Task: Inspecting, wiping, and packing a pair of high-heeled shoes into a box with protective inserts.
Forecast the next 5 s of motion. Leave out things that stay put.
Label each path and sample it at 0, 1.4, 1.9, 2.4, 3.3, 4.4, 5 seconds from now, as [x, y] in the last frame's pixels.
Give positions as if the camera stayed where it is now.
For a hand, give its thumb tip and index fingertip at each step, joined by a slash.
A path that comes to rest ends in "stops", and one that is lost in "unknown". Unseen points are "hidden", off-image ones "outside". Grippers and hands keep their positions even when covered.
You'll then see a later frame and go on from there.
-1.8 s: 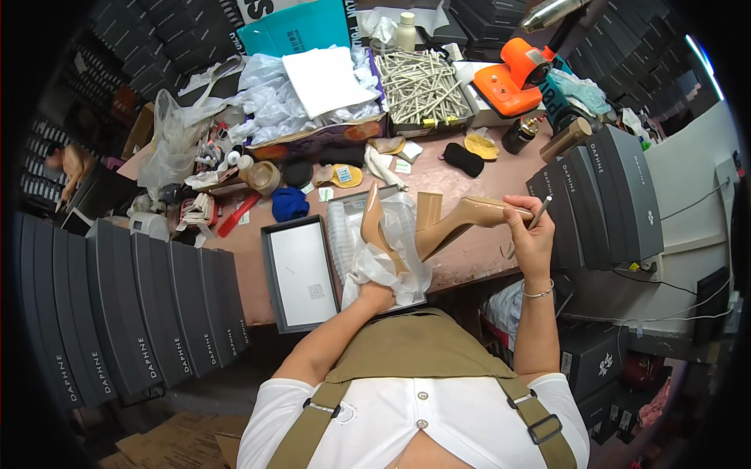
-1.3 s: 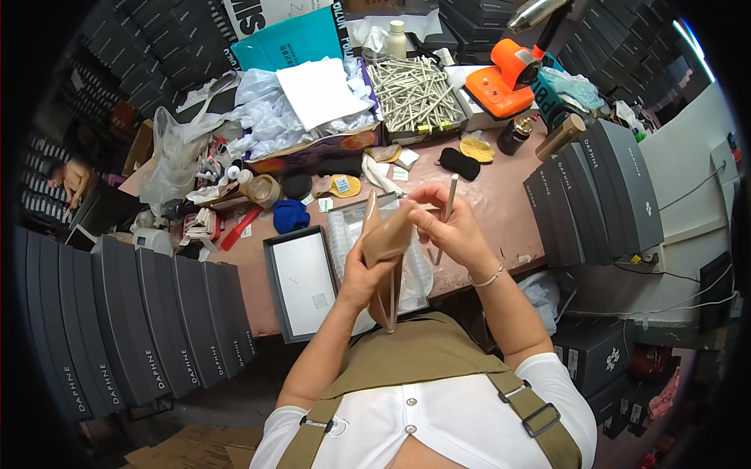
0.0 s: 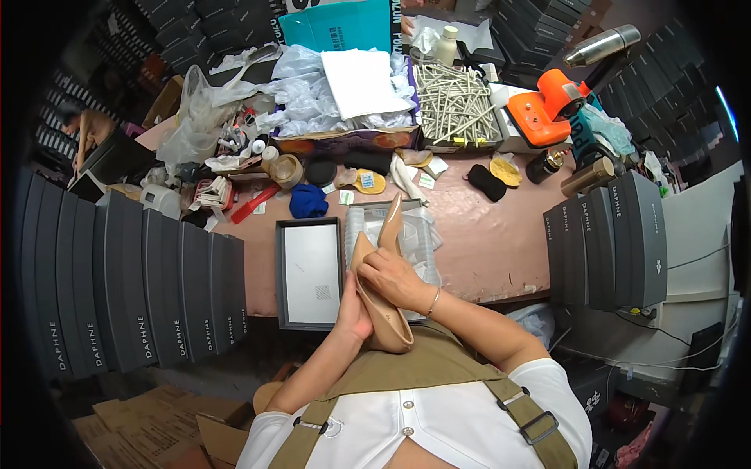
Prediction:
nude patent high-heeled shoe: [380, 299] [386, 304] [375, 286] [363, 284] [377, 302] [363, 299] [376, 306]
curved white foam insert: hidden [380, 285] [422, 234] [416, 234] [406, 232] stops
flat white toe pad: hidden hidden [370, 269] [356, 266] [362, 273] [444, 250] [444, 250]
left hand: [348, 270]/[373, 265] [359, 273]/[383, 270] [355, 265]/[384, 271] [339, 264]/[369, 264] [346, 273]/[370, 268] [326, 260]/[354, 255] [348, 241]/[369, 250]
right hand: [368, 278]/[366, 273] [389, 301]/[377, 281] [419, 242]/[420, 228] [392, 252]/[388, 244] [374, 283]/[374, 281] [334, 277]/[343, 269] [379, 321]/[375, 318]

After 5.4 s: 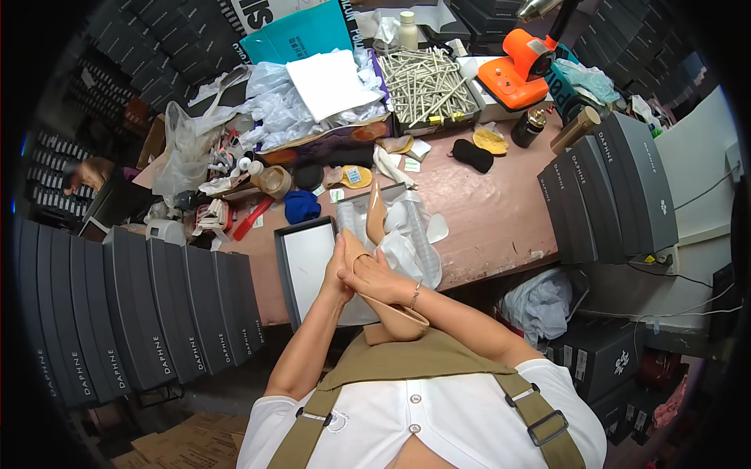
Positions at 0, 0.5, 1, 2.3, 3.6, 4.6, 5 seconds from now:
nude patent high-heeled shoe: [378, 293] [382, 290] [381, 290] [378, 272] [377, 282] [362, 282] [369, 282]
flat white toe pad: [437, 229] [437, 229] [437, 229] [376, 243] [361, 258] [353, 263] [361, 259]
left hand: [338, 233]/[360, 237] [337, 228]/[361, 232] [340, 234]/[362, 233] [343, 250]/[372, 242] [358, 260]/[379, 255] [347, 269]/[370, 270] [352, 263]/[377, 264]
right hand: [339, 275]/[353, 264] [376, 281]/[366, 260] [369, 278]/[366, 264] [390, 256]/[384, 243] [374, 257]/[359, 235] [397, 218]/[393, 211] [394, 219]/[394, 215]

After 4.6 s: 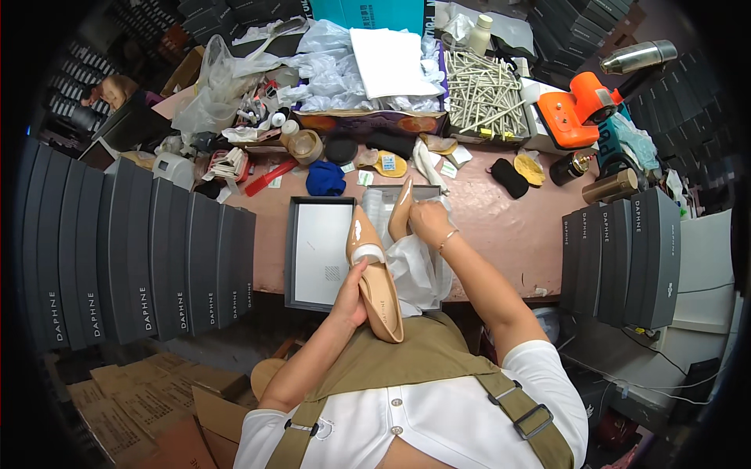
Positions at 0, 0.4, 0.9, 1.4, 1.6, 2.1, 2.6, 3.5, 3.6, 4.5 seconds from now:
nude patent high-heeled shoe: [374, 277] [375, 293] [353, 305] [373, 293] [377, 292] [328, 246] [313, 254] stops
nude patent high-heeled shoe: [401, 212] [401, 212] [401, 212] [401, 212] [401, 212] [401, 212] [387, 224] [394, 266] [393, 272] [387, 285]
white wrapping tissue: [417, 270] [417, 270] [417, 270] [417, 270] [417, 270] [386, 284] [387, 296] [413, 236] stops
curved white foam insert: hidden hidden [375, 252] [379, 250] [386, 249] [323, 221] [314, 223] stops
curved white foam insert: hidden hidden hidden hidden hidden hidden [397, 211] [389, 238] [382, 244] [382, 254]
left hand: [361, 258]/[382, 264] [368, 254]/[391, 260] [363, 255]/[387, 253] [372, 259]/[395, 259] [377, 262]/[402, 265] [339, 245]/[320, 222] [389, 306]/[390, 305] [367, 236]/[394, 234] [364, 243]/[390, 240] [362, 259]/[378, 251]
right hand: [421, 218]/[418, 209] [415, 217]/[415, 212] [384, 278]/[383, 266] [389, 267]/[391, 252] [384, 253]/[392, 221] [397, 295]/[396, 265] [391, 245]/[398, 240] [399, 246]/[404, 238] [391, 245]/[395, 236] [392, 281]/[392, 255]

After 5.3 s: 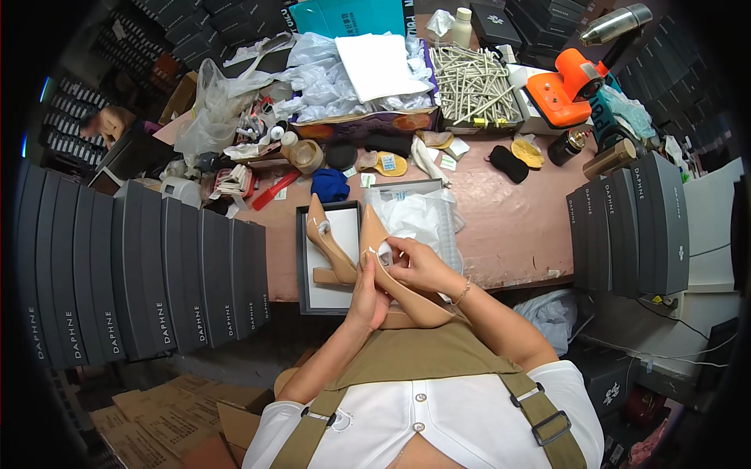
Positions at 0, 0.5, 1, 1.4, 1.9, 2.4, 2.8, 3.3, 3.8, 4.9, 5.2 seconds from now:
nude patent high-heeled shoe: [395, 277] [393, 273] [376, 279] [388, 281] [376, 275] [380, 291] [388, 292] [397, 289] [385, 301] [368, 280] [356, 279]
curved white foam insert: [385, 252] [385, 256] [395, 249] [401, 245] [408, 240] stops
flat white toe pad: hidden hidden [374, 260] [405, 236] [404, 215] [404, 215] [404, 215] [404, 215] [404, 215] [402, 214] [386, 261]
left hand: [364, 254]/[388, 247] [356, 256]/[381, 249] [349, 258]/[373, 254] [356, 257]/[382, 253] [349, 255]/[378, 251] [335, 228]/[357, 230] [345, 232]/[362, 236] [356, 223]/[372, 226] [350, 227]/[371, 229] [350, 262]/[373, 257] [343, 262]/[366, 255]
right hand: [389, 272]/[390, 244] [381, 271]/[385, 253] [409, 238]/[408, 232] [383, 267]/[385, 262] [376, 281]/[375, 273] [344, 274]/[355, 259] [372, 290]/[366, 285] [371, 255]/[371, 241] [369, 286]/[357, 270] [410, 212]/[413, 193] [402, 262]/[402, 255]

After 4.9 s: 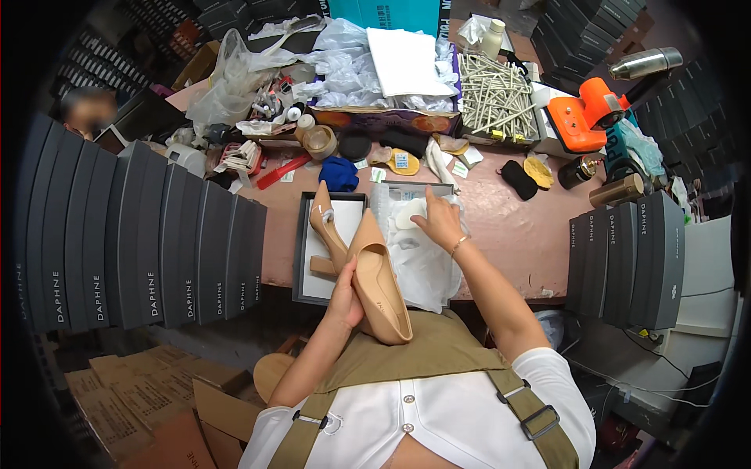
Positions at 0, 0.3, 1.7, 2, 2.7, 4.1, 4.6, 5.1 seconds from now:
nude patent high-heeled shoe: [329, 232] [329, 232] [329, 232] [329, 232] [329, 232] [419, 239] [420, 242] [411, 252]
nude patent high-heeled shoe: [378, 279] [377, 280] [385, 284] [376, 279] [388, 280] [485, 242] [487, 254] [451, 254]
curved white foam insert: [327, 215] [327, 215] [327, 215] [327, 215] [327, 215] [411, 229] [405, 225] [409, 234]
curved white foam insert: [406, 243] [406, 243] hidden [409, 223] [376, 254] [487, 222] [492, 234] [456, 229]
flat white toe pad: [408, 216] [389, 261] [368, 258] [367, 255] hidden hidden hidden hidden
left hand: [352, 257]/[374, 254] [346, 257]/[368, 252] [366, 261]/[371, 253] [360, 265]/[368, 260] [376, 261]/[379, 252] [414, 287]/[407, 272] [397, 264]/[395, 252] [382, 261]/[384, 247]
right hand: [417, 214]/[423, 196] [404, 264]/[405, 256] [376, 254]/[370, 234] [408, 241]/[402, 227] [387, 259]/[389, 247] [494, 246]/[493, 237] [496, 258]/[499, 244] [463, 264]/[472, 237]

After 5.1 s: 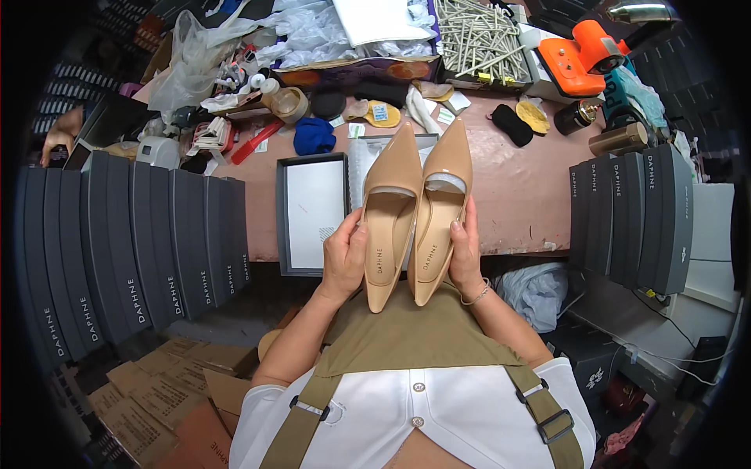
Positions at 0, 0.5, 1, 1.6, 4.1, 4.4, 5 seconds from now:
nude patent high-heeled shoe: [388, 217] [388, 219] [392, 223] [391, 215] [328, 216] [346, 208] [480, 216]
nude patent high-heeled shoe: [441, 211] [445, 213] [442, 214] [439, 214] [484, 184] [491, 167] [491, 167]
white wrapping tissue: [418, 158] [418, 158] [418, 158] [418, 158] [418, 158] [418, 158] [402, 213]
curved white foam insert: [392, 191] [390, 191] [394, 195] [395, 180] [322, 181] [343, 180] hidden
curved white foam insert: [445, 182] [451, 194] [448, 189] [445, 183] [499, 157] [496, 166] [496, 166]
left hand: [364, 225]/[366, 208] [365, 224]/[370, 214] [370, 229]/[372, 221] [361, 242]/[361, 206] [336, 250]/[344, 237] [351, 244]/[363, 230] [397, 172]/[392, 165]

